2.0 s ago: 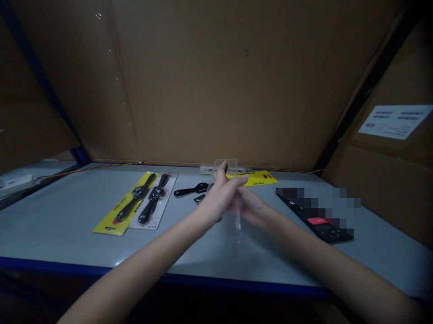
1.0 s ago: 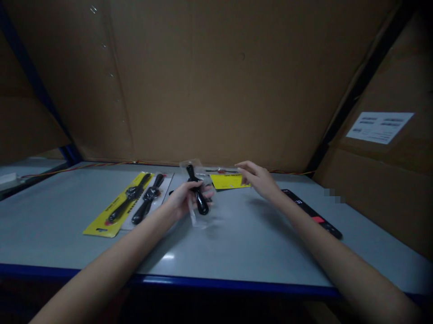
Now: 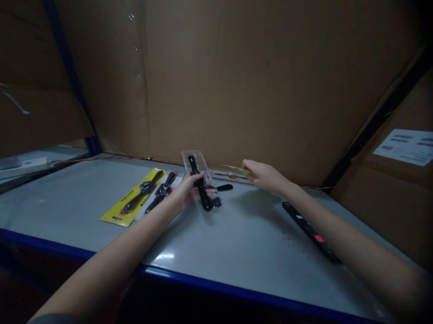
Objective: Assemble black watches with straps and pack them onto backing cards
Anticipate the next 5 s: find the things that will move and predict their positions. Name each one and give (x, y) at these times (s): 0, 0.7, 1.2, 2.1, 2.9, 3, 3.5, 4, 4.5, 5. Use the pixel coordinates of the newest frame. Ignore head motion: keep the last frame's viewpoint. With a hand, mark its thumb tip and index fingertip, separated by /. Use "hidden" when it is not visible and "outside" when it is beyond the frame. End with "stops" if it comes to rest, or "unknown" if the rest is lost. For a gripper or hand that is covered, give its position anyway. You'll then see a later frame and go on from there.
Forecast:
black two-handled tool in clear blister: (200, 182) (189, 171) (174, 169) (173, 173) (178, 173) (178, 174) (176, 174) (192, 181) (195, 164) (183, 169)
yellow and white backing card: (245, 172) (237, 202) (237, 182) (262, 194) (267, 186) (266, 188) (258, 195) (238, 205) (215, 202) (214, 199)
left hand: (205, 175)/(206, 176) (205, 177)/(200, 171) (183, 163)/(180, 164) (181, 173)/(178, 169) (185, 172)/(184, 170) (185, 173)/(184, 170) (185, 176)/(183, 170) (207, 186)/(206, 182) (203, 176)/(208, 178) (217, 188)/(219, 184)
right hand: (251, 177)/(241, 173) (243, 207)/(231, 186) (263, 199)/(242, 183) (263, 202)/(240, 194) (268, 198)/(245, 187) (268, 198)/(245, 187) (257, 205)/(237, 193) (232, 223)/(218, 202) (222, 233)/(211, 203) (214, 252)/(209, 200)

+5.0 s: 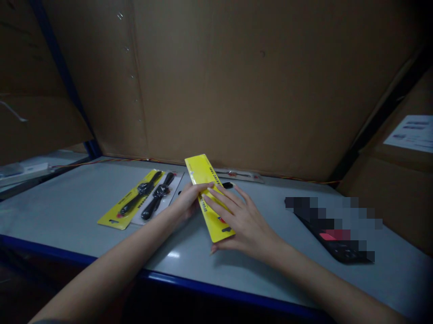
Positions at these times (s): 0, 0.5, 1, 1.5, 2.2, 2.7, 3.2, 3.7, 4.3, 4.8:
black two-handled tool in clear blister: (178, 169) (166, 174) (154, 180) (149, 184) stops
yellow and white backing card: (210, 198) (172, 181) (153, 184) (145, 192) stops
black two-handled tool body: (227, 185) (227, 185) (227, 185) (227, 185) (210, 188) (202, 191) (192, 175) (192, 179) (197, 184) (204, 191)
flat metal blade: (205, 203) (205, 203) (205, 203) (205, 203) (205, 203) (205, 203) (203, 201) (220, 204) (221, 199) (228, 184)
left hand: (214, 187)/(216, 182) (176, 168)/(176, 154) (163, 174)/(160, 175) (167, 177)/(154, 173) (211, 196)/(202, 188) (206, 196)/(202, 192) (198, 176)/(200, 180) (200, 180)/(200, 183) (204, 184)/(206, 184) (210, 188)/(215, 187)
right hand: (212, 253)/(205, 199) (229, 218)/(225, 187) (229, 213)/(225, 186) (228, 213)/(224, 188) (239, 196)/(236, 196) (234, 204)/(230, 205) (208, 210)/(206, 198) (224, 213)/(225, 199) (223, 196)/(222, 189) (230, 181)/(227, 179)

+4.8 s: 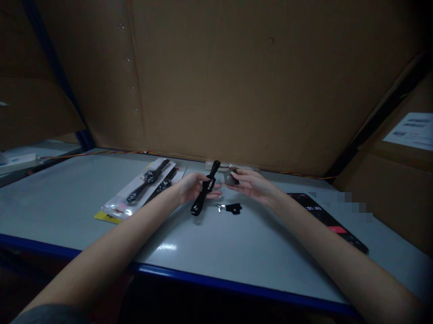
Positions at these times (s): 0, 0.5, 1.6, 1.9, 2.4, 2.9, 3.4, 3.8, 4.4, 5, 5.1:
black two-handled tool body: (208, 184) (211, 190) (216, 196) (210, 191) (210, 188) (213, 193) (214, 195) (214, 195) (214, 199) (204, 187) (202, 182)
flat metal blade: (231, 178) (223, 181) (214, 194) (208, 190) (208, 186) (211, 191) (212, 194) (212, 194) hidden hidden hidden
small black cap plate: (233, 208) (233, 208) (233, 208) (233, 208) (234, 208) (233, 190) (225, 182) (228, 187) (215, 198) (203, 187) (201, 181)
left hand: (211, 182)/(216, 181) (215, 182)/(223, 186) (223, 188)/(231, 190) (215, 186)/(223, 185) (213, 190)/(220, 186) (216, 183)/(226, 192) (218, 177)/(231, 195) (219, 178)/(230, 195) (220, 176)/(233, 198) (212, 185)/(217, 186) (207, 186)/(213, 183)
right hand: (232, 175)/(228, 173) (227, 180)/(228, 177) (217, 190)/(222, 164) (232, 179)/(232, 165) (235, 215)/(232, 203) (238, 195)/(234, 192) (224, 184)/(226, 181) (226, 181)/(226, 179) (217, 192)/(221, 190) (228, 189)/(229, 186) (223, 206)/(221, 198)

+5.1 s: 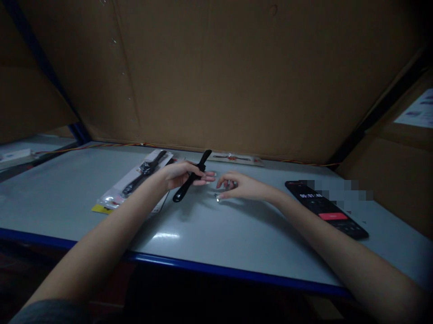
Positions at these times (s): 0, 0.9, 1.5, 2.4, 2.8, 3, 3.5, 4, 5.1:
black two-handled tool body: (196, 172) (209, 187) (212, 191) (211, 190) (209, 188) (210, 187) (214, 186) (214, 183) (213, 182)
small black cap plate: (198, 171) (212, 185) (214, 190) (212, 189) (211, 186) (210, 184) (214, 184) (214, 181) (213, 180)
small silver screw: (219, 197) (216, 179) (215, 182) (213, 183) (212, 182) (212, 180) (216, 179) (216, 176) (213, 177)
left hand: (204, 176)/(210, 173) (208, 194)/(225, 186) (210, 199)/(226, 186) (218, 198)/(229, 191) (217, 194)/(227, 187) (216, 194)/(226, 186) (219, 193)/(228, 183) (219, 190)/(227, 178) (219, 189)/(226, 175)
right hand: (220, 196)/(219, 188) (220, 181)/(214, 181) (220, 187)/(212, 183) (215, 185)/(213, 185) (216, 185)/(208, 180) (215, 185)/(210, 181) (216, 176)/(216, 176) stops

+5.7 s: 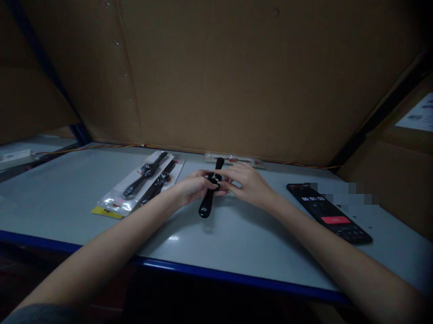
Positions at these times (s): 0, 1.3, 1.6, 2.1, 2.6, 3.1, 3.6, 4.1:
black two-handled tool body: (214, 183) (213, 183) (213, 184) (212, 184) (211, 183) (211, 184) (205, 181) (207, 182)
small black cap plate: (214, 181) (213, 181) (213, 182) (212, 182) (212, 181) (212, 182) (205, 180) (208, 180)
small silver screw: (216, 177) (216, 178) (216, 178) (214, 178) (214, 178) (213, 179) (205, 176) (208, 178)
empty clear plastic blister: (235, 160) (235, 160) (235, 160) (235, 160) (235, 160) (235, 160) (233, 158) (229, 141)
left hand: (218, 190)/(224, 177) (218, 191)/(223, 175) (218, 191)/(222, 176) (217, 191)/(222, 173) (217, 190)/(221, 172) (216, 191)/(220, 173) (210, 174)/(213, 174) (208, 168)/(214, 174)
right hand: (223, 183)/(213, 174) (221, 180)/(218, 184) (220, 179)/(212, 180) (219, 181)/(212, 184) (220, 182)/(216, 187) (219, 181)/(211, 183) (231, 162)/(235, 153) (237, 148)/(236, 140)

